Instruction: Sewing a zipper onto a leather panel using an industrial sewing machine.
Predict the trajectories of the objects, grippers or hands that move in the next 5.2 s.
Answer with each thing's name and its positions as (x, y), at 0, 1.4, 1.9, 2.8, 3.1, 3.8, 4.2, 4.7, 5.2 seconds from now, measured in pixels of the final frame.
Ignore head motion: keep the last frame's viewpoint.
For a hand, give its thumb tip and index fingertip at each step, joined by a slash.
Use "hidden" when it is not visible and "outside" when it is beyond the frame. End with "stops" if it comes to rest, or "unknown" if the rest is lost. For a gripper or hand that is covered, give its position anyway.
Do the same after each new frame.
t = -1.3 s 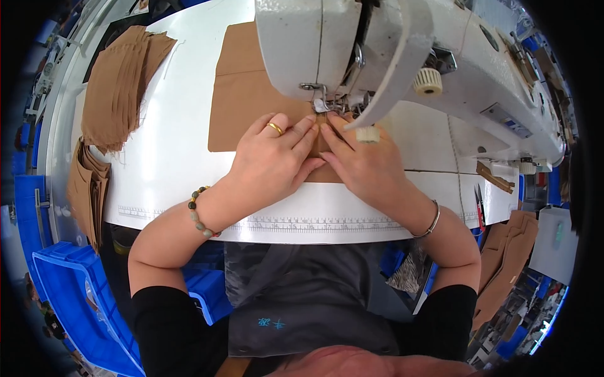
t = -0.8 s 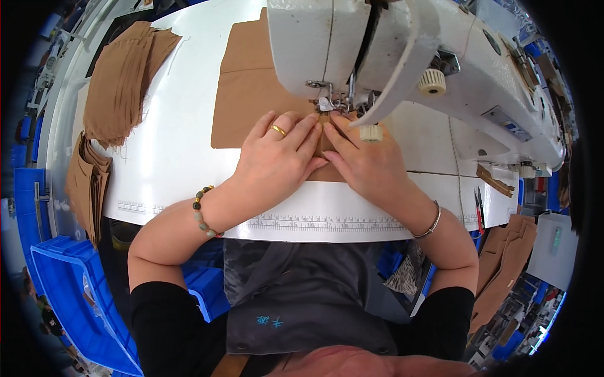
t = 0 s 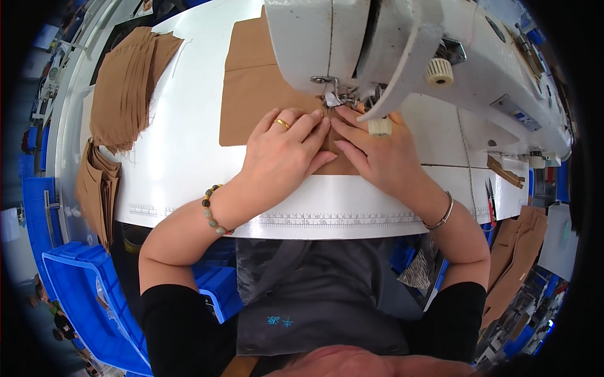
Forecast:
brown leather panel with zipper: (281, 89) (277, 85) (295, 79) (296, 78) (296, 79) (360, 121) (387, 126) (381, 125) (386, 116)
left hand: (326, 156)/(323, 122) (326, 145)/(328, 111) (330, 146)/(326, 116) (331, 146)/(331, 115) (332, 145)/(329, 115) (334, 152)/(346, 144) (299, 148)/(325, 149) (301, 146)/(323, 146) (351, 127)/(368, 103)

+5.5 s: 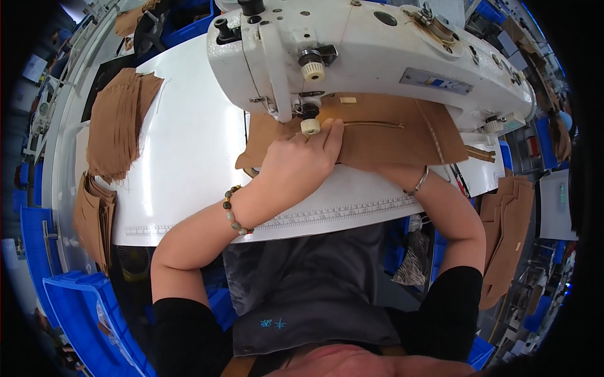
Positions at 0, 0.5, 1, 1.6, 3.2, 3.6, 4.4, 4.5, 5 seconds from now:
brown leather panel with zipper: (355, 134) (333, 142) (356, 113) (321, 125) (310, 124) (309, 124) (319, 131) (320, 128) (343, 127)
sewing machine handwheel: (529, 98) (529, 98) (529, 98) (529, 98) (546, 102) (545, 107) (538, 94) (535, 98) (520, 96)
left hand: (316, 152)/(331, 124) (290, 166)/(304, 139) (262, 141)/(273, 133) (270, 162)/(285, 140) (284, 152)/(288, 127) (284, 150)/(288, 126) (293, 157)/(288, 138) (293, 157)/(287, 137) (283, 156)/(284, 138)
right hand: (328, 162)/(327, 145) (394, 224)/(390, 202) (314, 149)/(309, 139) (311, 173)/(298, 138) (544, 93)/(538, 95) (545, 96)/(540, 98) (536, 83)/(536, 86) (533, 84)/(533, 86) (479, 133)/(477, 121)

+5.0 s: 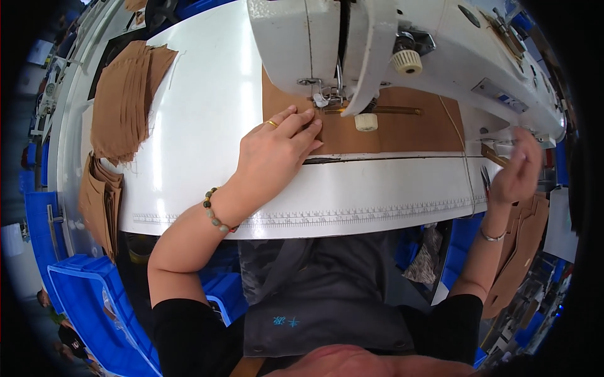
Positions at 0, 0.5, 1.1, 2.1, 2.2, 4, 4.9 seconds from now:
brown leather panel with zipper: (382, 118) (396, 114) (394, 111) (333, 185) (332, 184) (349, 173) (344, 183)
left hand: (314, 143)/(316, 124) (314, 142)/(316, 121) (312, 134)/(315, 115) (305, 142)/(305, 117) (305, 145)/(306, 119) (318, 174)/(318, 124) (319, 173)/(313, 120)
right hand: (515, 147)/(515, 134) (351, 135)/(344, 127) (348, 131)/(344, 124) (332, 167)/(326, 135) (330, 167)/(325, 132) unknown

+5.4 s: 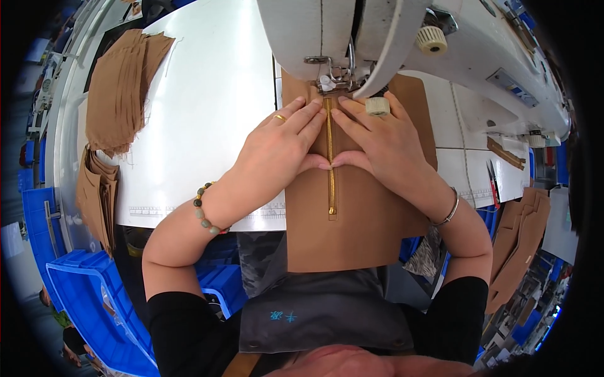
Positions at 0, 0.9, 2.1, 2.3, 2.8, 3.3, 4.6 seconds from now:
brown leather panel with zipper: (349, 173) (348, 164) (354, 141) (355, 142) (355, 140) (354, 140) (370, 136)
left hand: (321, 164)/(321, 108) (321, 150)/(316, 108) (307, 211)/(317, 200) (312, 214)/(322, 201) (309, 207)/(319, 196) (313, 205)/(323, 195) (333, 211)/(328, 202)
right hand: (335, 160)/(338, 114) (336, 155)/(337, 118) (372, 212)/(357, 192) (372, 213)/(356, 193) (375, 209)/(359, 197) (382, 209)/(362, 199) (384, 199)/(378, 170)

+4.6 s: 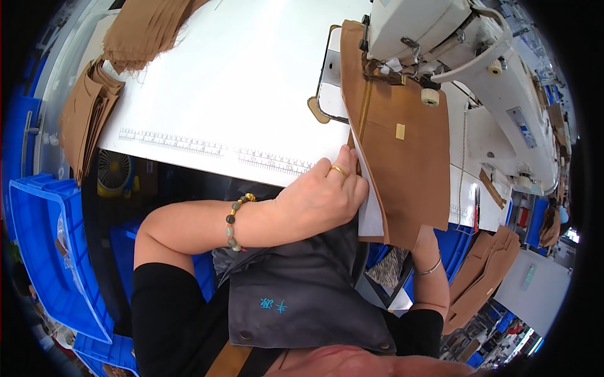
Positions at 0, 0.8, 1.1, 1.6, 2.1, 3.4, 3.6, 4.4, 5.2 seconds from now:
brown leather panel with zipper: (392, 130) (381, 133) (376, 133) (375, 130) (371, 130) (371, 116) (375, 101) (376, 88) (382, 90)
left hand: (341, 187)/(340, 176) (317, 207)/(337, 187) (310, 216)/(335, 196) (297, 151)/(310, 137) (331, 184)/(346, 127) (344, 139)/(358, 82) (340, 145)/(351, 95) (343, 138)/(355, 96) (350, 122)/(356, 90)
right hand: (385, 192)/(386, 164) (454, 156)/(456, 140) (355, 194)/(349, 166) (346, 203)/(345, 171) (352, 180)/(366, 133) (355, 137)/(366, 93) (355, 147)/(365, 110) (361, 138)/(367, 105) (366, 119)/(369, 87)

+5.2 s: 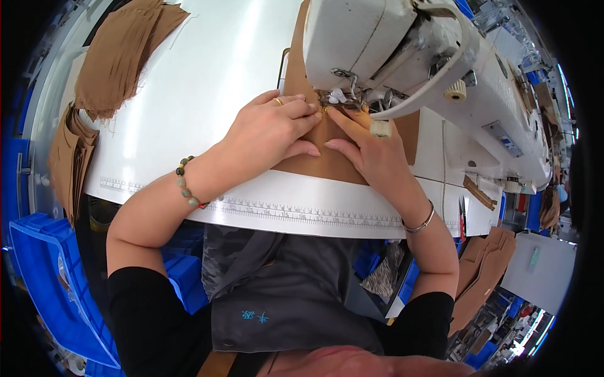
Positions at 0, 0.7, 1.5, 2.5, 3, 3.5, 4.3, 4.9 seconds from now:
brown leather panel with zipper: (344, 111) (333, 109) (327, 118) (341, 124) (365, 147) stops
left hand: (312, 152)/(316, 116) (310, 165)/(316, 122) (314, 151)/(314, 109) (312, 141)/(317, 110) (310, 166)/(312, 117) (313, 172)/(316, 116) stops
right hand: (331, 144)/(330, 110) (326, 156)/(327, 124) (325, 143)/(328, 111) (347, 146)/(353, 128) (326, 194)/(327, 171) (551, 165)/(548, 163) (543, 190)/(541, 181) (532, 187)/(531, 177)

